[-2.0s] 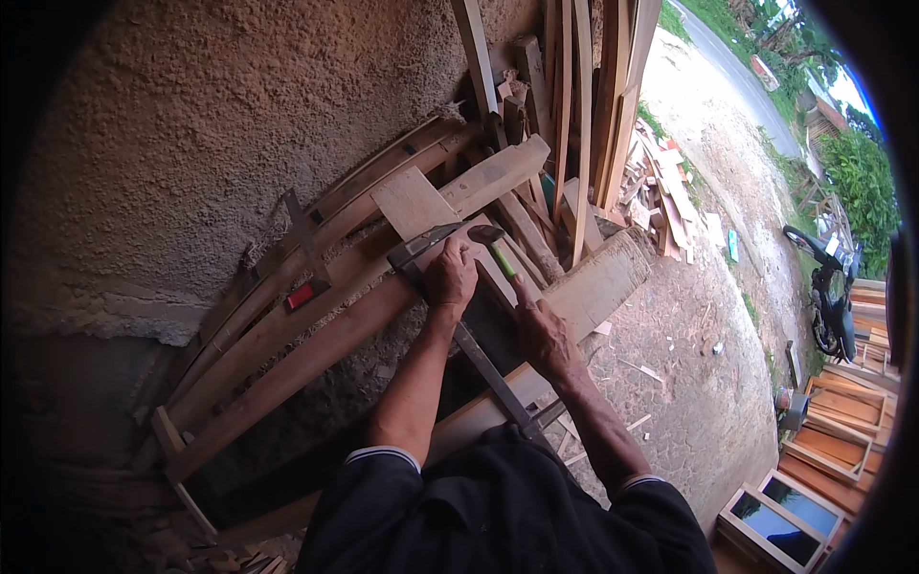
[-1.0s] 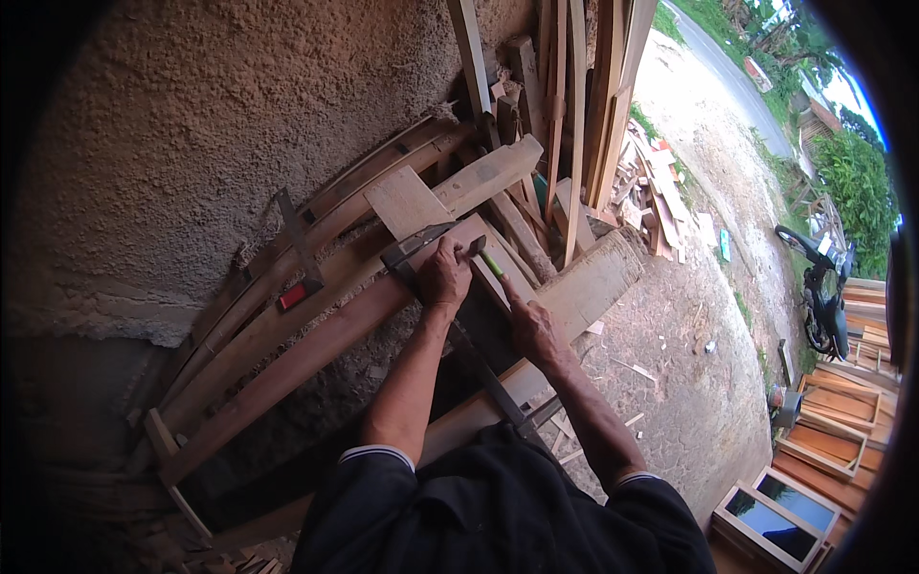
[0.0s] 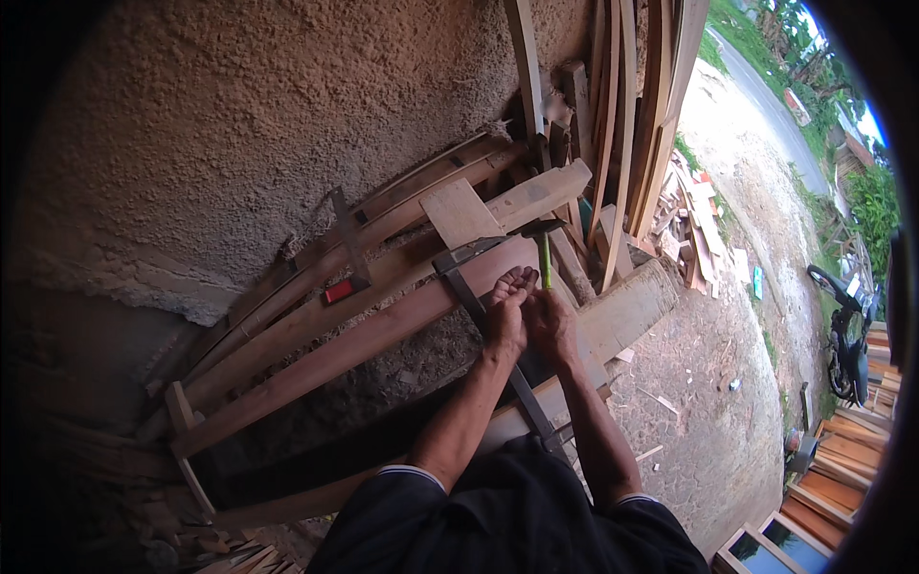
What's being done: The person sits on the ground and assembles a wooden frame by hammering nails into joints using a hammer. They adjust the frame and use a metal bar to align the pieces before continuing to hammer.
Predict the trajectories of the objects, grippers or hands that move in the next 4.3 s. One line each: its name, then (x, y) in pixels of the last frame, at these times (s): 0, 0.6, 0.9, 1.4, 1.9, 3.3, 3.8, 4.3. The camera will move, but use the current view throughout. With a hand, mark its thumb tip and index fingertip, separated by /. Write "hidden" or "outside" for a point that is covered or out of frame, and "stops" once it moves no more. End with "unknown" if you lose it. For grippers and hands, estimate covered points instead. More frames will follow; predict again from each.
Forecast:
hammer with green handle: (544, 258) (560, 261) (569, 259) (597, 274) (559, 271) (558, 257) (547, 272) (548, 274)
left hand: (523, 284)/(521, 269) (527, 290)/(531, 291) (511, 261)/(509, 261) (510, 257)/(509, 255) (511, 262)/(509, 256) (510, 265)/(504, 256) stops
right hand: (530, 300)/(534, 296) (538, 284)/(532, 291) (545, 289)/(543, 281) (567, 312)/(567, 298) (558, 320)/(563, 283) (563, 315)/(562, 274) (559, 322)/(553, 283) (562, 325)/(555, 284)

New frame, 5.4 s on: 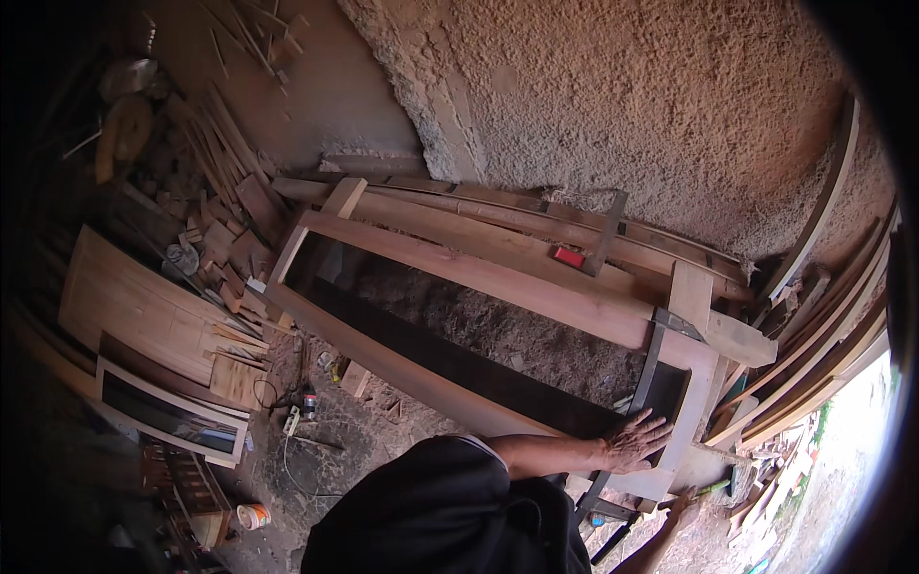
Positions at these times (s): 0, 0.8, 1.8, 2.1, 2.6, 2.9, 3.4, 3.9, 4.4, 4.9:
left hand: (646, 470)/(669, 436) (606, 486)/(648, 467) (621, 508)/(649, 485) (623, 509)/(642, 492) (630, 507)/(644, 491) (633, 503)/(645, 489) (585, 479)/(567, 491) (601, 465)/(594, 481) stops
right hand: (694, 487)/(702, 491) (600, 526)/(595, 509) (590, 520)/(599, 509) (591, 521)/(604, 506) (597, 521)/(620, 513) (599, 532)/(601, 509) (597, 523)/(612, 515) (595, 526)/(614, 522) (603, 543)/(604, 534) (600, 556)/(615, 550)

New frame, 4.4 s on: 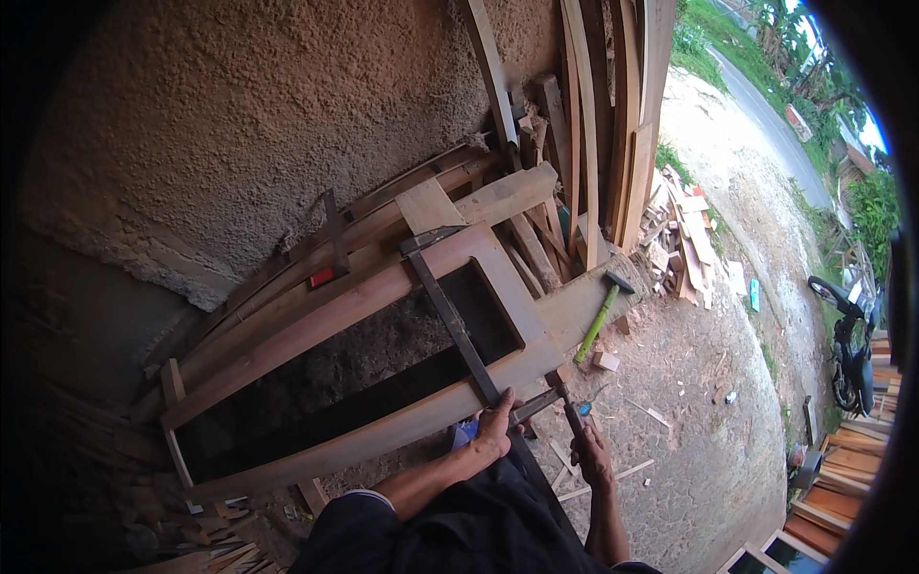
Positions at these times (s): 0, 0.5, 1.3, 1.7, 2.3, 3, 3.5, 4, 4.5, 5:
long metal bar clamp: (507, 418) (508, 420) (510, 426) (506, 432) (507, 437) (495, 420) stops
left hand: (507, 389)/(515, 402) (508, 390)/(515, 404) (510, 397)/(516, 410) (509, 408)/(520, 418) (516, 420)/(522, 428) (501, 398)/(508, 403) (503, 397)/(509, 408) stops
right hand: (583, 430)/(578, 423) (589, 442)/(599, 424) (524, 461)/(533, 468) (521, 466)/(529, 473) (518, 470)/(524, 473) (537, 463)/(539, 460) (580, 443)/(575, 440) (543, 457)/(540, 450) (521, 471)/(520, 480) (566, 448)/(581, 451)

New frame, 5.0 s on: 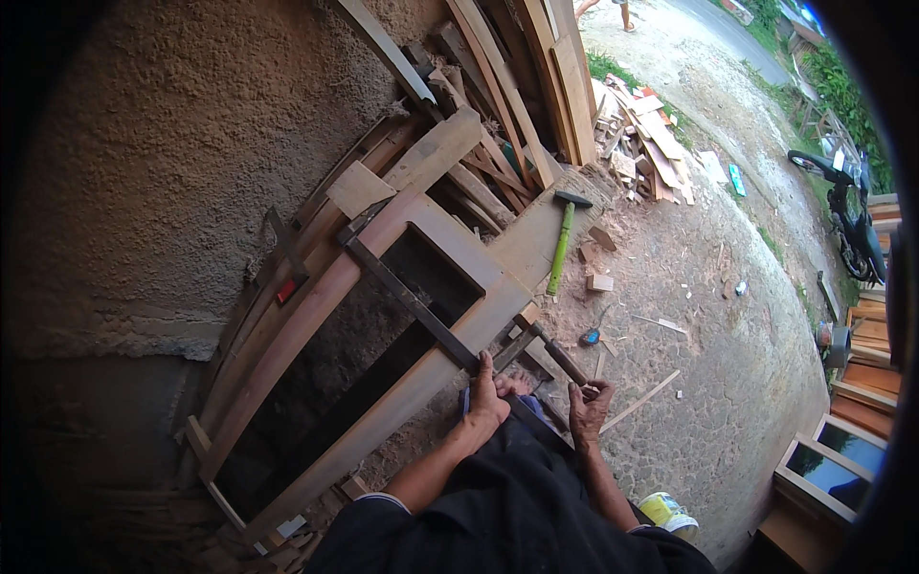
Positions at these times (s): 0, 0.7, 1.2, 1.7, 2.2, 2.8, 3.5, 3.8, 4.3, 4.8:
long metal bar clamp: (484, 373) (483, 373) (486, 374) (483, 375) (488, 379) (505, 395) (488, 379) (489, 381) (505, 397) (488, 379)
left hand: (480, 351)/(500, 361) (480, 351)/(492, 360) (486, 353)/(504, 361) (370, 198)/(344, 184) (394, 188)/(383, 172) unknown
right hand: (571, 385)/(588, 383) (566, 356)/(566, 362) (551, 360)/(554, 337) (555, 360)/(565, 339) (553, 371)/(565, 351) (554, 372)/(561, 364) (550, 377)/(549, 371) (554, 368)/(561, 359) (553, 367)/(563, 359) (549, 364)/(555, 351)

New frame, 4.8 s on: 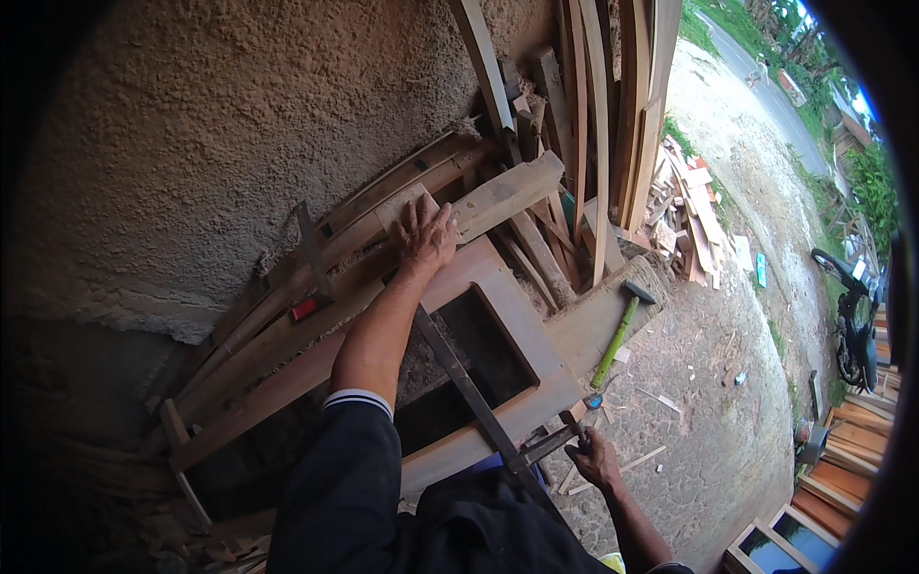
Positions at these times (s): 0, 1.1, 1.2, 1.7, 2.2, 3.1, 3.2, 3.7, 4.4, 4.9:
left hand: (452, 224)/(445, 204) (459, 246)/(460, 220) (466, 256)/(465, 225) (466, 298)/(454, 267) (527, 557)/(540, 555) (525, 468)/(534, 473) (527, 467)/(536, 471) (531, 488)/(538, 486) (543, 526)/(552, 520) (464, 286)/(465, 285)
right hand: (570, 447)/(578, 434) (546, 532)/(571, 517) (531, 540)/(553, 527) (502, 546)/(512, 534) (513, 511)/(514, 508) (534, 494)/(538, 493) (537, 494)/(540, 493) (553, 481)/(551, 480) (551, 522)/(559, 521) (615, 386)/(626, 366)

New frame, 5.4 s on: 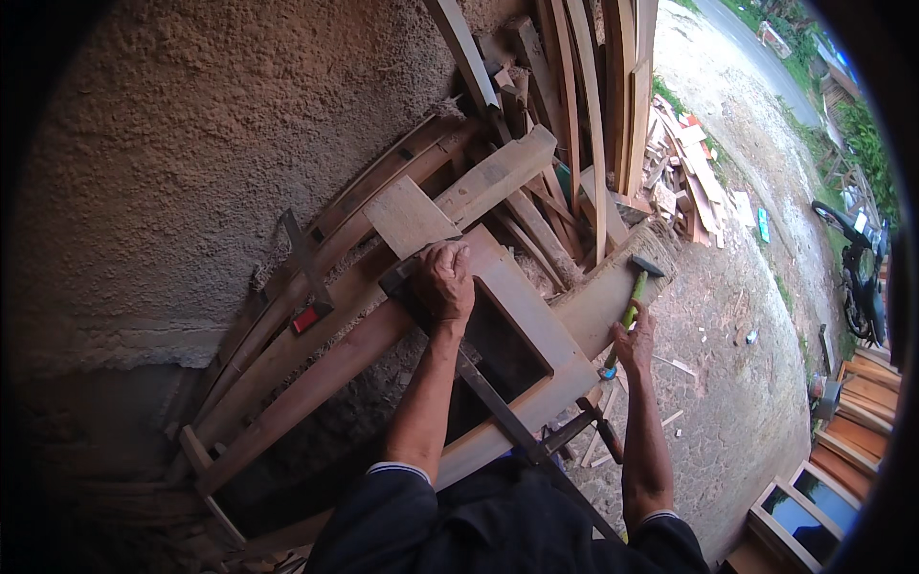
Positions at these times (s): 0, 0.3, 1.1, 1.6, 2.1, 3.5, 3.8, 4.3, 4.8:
hammer with green handle: (633, 304) (636, 306) (609, 289) (504, 262) (498, 261) (500, 258) (499, 255) (580, 270) (615, 302)
left hand: (465, 247)/(461, 249) (466, 250)/(463, 251) (468, 250)/(466, 249) (470, 251)/(469, 250) (473, 253)/(472, 248) (449, 238)/(442, 239) (449, 238)/(441, 240) (473, 242)/(441, 235) (463, 244)/(436, 236)
right hand: (618, 326)/(634, 301) (625, 321)/(639, 305) (601, 320)/(608, 305) (533, 313)/(518, 270) (531, 309)/(515, 266) (530, 306)/(516, 265) (534, 306)/(514, 262) (583, 303)/(590, 272) (614, 326)/(627, 304)

